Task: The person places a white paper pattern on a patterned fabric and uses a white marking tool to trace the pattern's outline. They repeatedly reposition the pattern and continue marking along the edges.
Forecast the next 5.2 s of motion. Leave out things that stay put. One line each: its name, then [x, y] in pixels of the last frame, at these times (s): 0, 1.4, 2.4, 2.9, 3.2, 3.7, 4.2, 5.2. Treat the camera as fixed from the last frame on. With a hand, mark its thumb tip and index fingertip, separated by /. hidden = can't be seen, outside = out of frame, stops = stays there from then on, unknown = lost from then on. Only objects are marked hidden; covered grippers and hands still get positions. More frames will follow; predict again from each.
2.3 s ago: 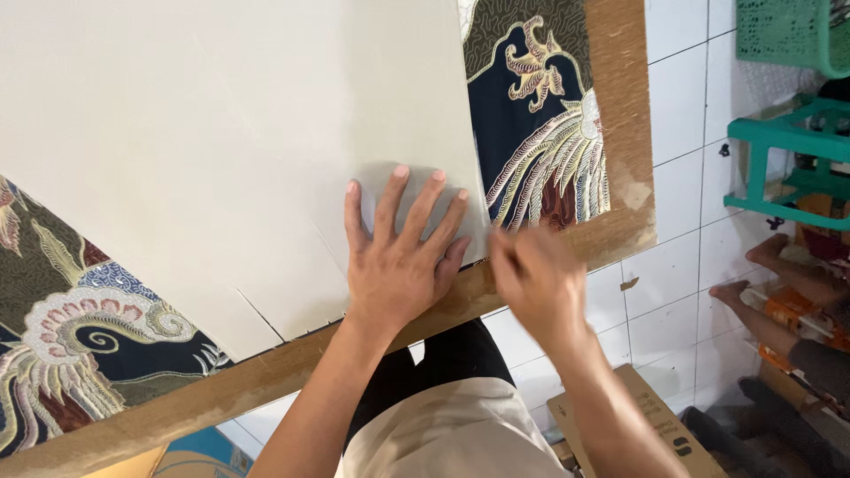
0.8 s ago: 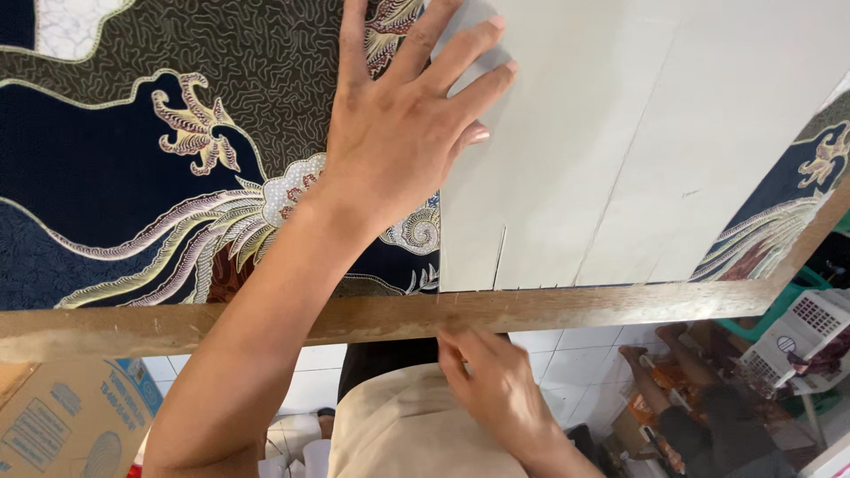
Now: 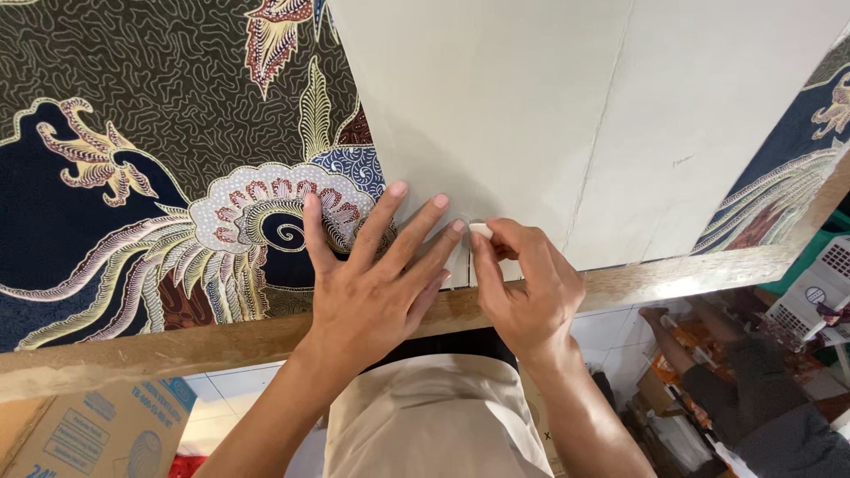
small white tailor's chalk: [479, 230] [513, 274] [560, 273] [575, 284] [574, 272] hidden hidden hidden
left hand: [446, 269]/[457, 224] [455, 252]/[462, 213] [445, 254]/[452, 217] [445, 258]/[453, 219] [442, 264]/[454, 224] [424, 272]/[422, 229] [405, 263]/[374, 215] [398, 238]/[376, 195]
right hand: [480, 229]/[494, 218] [512, 276]/[523, 271] [558, 273]/[576, 274] [572, 283]/[590, 284] [574, 269]/[591, 273] [745, 280]/[737, 275] [704, 207]/[769, 150] [748, 213]/[796, 162]

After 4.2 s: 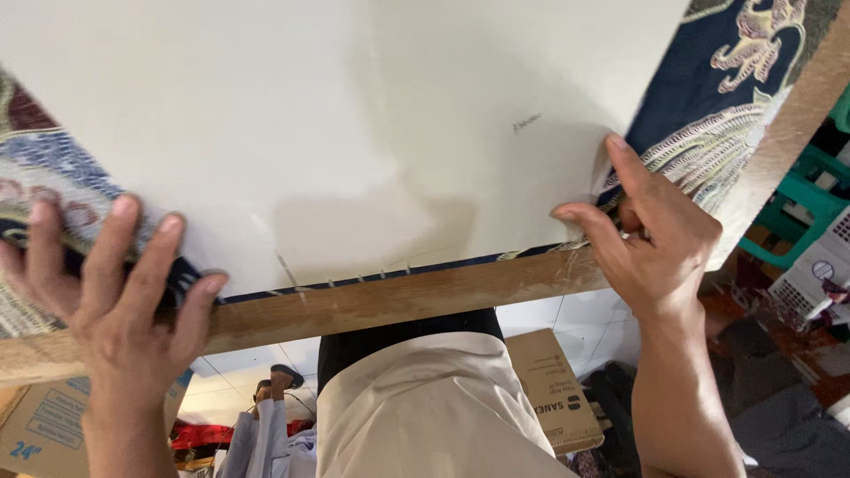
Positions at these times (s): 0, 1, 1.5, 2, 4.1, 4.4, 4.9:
left hand: [216, 283]/[174, 231] [177, 261]/[146, 213] [195, 253]/[154, 208] [202, 261]/[167, 216] [200, 260]/[175, 220] [195, 258]/[172, 216] [197, 250]/[177, 209]
right hand: [558, 214]/[616, 147] [618, 218]/[661, 158] unknown

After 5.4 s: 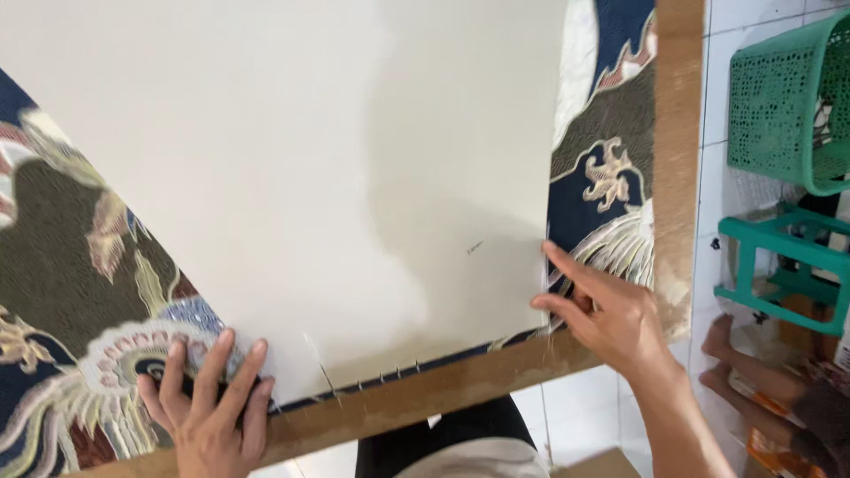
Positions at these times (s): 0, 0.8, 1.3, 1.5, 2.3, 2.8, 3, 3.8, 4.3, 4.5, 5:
left hand: [270, 388]/[262, 356] [276, 385]/[266, 356] [274, 388]/[262, 359] [275, 387]/[263, 358] [272, 387]/[262, 356] [280, 359]/[266, 320] [310, 220]/[286, 155] outside outside outside outside
right hand: [541, 306]/[553, 249] [549, 311]/[558, 252] [547, 311]/[557, 256] [545, 311]/[554, 251] [538, 311]/[549, 255] [482, 320]/[485, 274] [434, 311]/[417, 280] [409, 272]/[395, 262] outside outside outside

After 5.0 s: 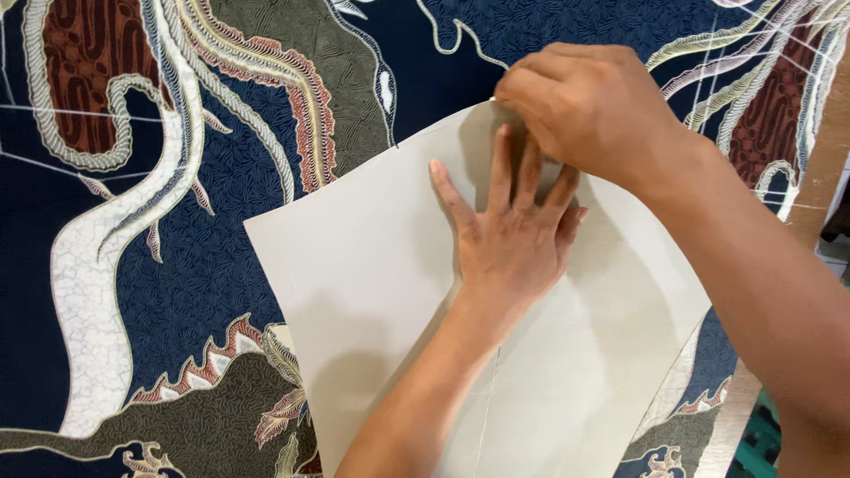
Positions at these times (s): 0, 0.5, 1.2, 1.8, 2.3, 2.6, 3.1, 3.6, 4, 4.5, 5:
small white tailor's chalk: [494, 100] hidden hidden hidden [584, 111] [660, 176] [729, 281] [710, 232] [720, 256] [748, 324] [700, 340]
left hand: [575, 211]/[572, 161] [558, 212]/[546, 152] [545, 216]/[548, 154] [554, 218]/[544, 167] [580, 216]/[584, 157] [596, 222]/[601, 166] [601, 231]/[598, 176] [599, 233]/[603, 184] [602, 232]/[602, 184] [613, 254]/[628, 220] [671, 353]/[700, 305]
right hand: [520, 106]/[512, 96] [384, 172]/[369, 167] [187, 194]/[161, 202] [413, 139]/[389, 134] [601, 116]/[606, 116] [673, 180]/[678, 180] [738, 287]/[743, 282] [717, 237]/[722, 240] [731, 262]/[737, 265] [753, 327]/[757, 324] [700, 343]/[710, 343]

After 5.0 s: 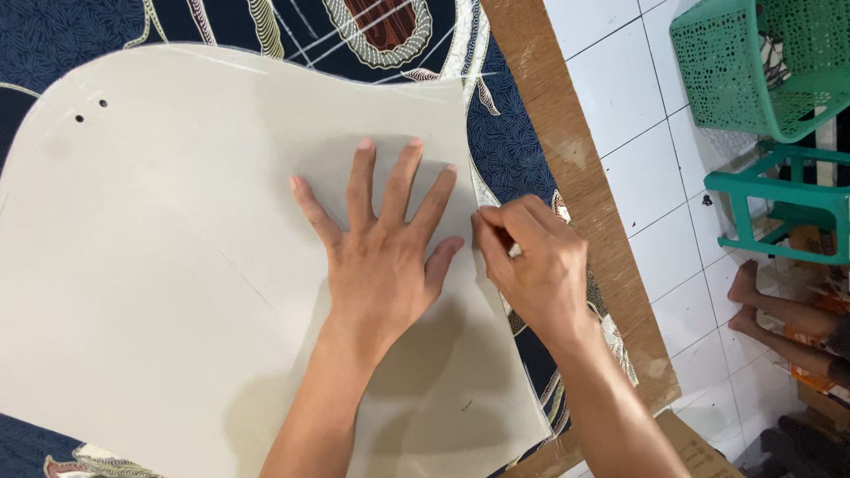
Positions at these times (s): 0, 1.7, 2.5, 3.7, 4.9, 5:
white paper sleeve pattern: [259, 279] [259, 279] [259, 279] [259, 279] [340, 348] [283, 371]
small white tailor's chalk: [477, 211] [589, 457] outside hidden hidden hidden
left hand: [456, 241]/[450, 175] [463, 263]/[456, 241] outside outside outside outside
right hand: [480, 214]/[487, 210] [609, 462]/[602, 457] outside outside [527, 390]/[521, 395] [539, 398]/[531, 392]

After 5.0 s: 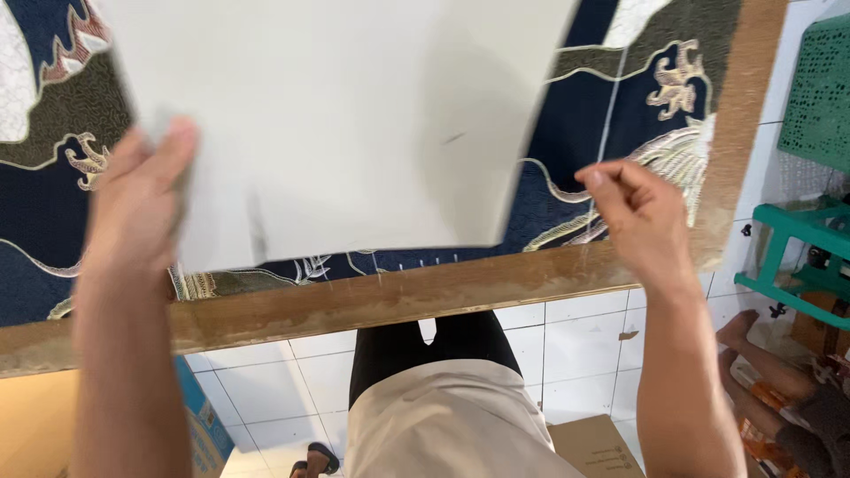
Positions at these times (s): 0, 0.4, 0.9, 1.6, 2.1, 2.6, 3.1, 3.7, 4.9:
white paper sleeve pattern: [339, 106] hidden hidden [348, 281] [356, 306] [243, 267] [215, 175] [216, 119] outside
right hand: [592, 182]/[582, 184] [593, 304]/[589, 294] [514, 420]/[510, 395] [488, 351]/[451, 351] [479, 365]/[472, 342] [422, 351]/[433, 340] [394, 289]/[417, 291] [386, 287]/[412, 292] [168, 386]/[147, 320]

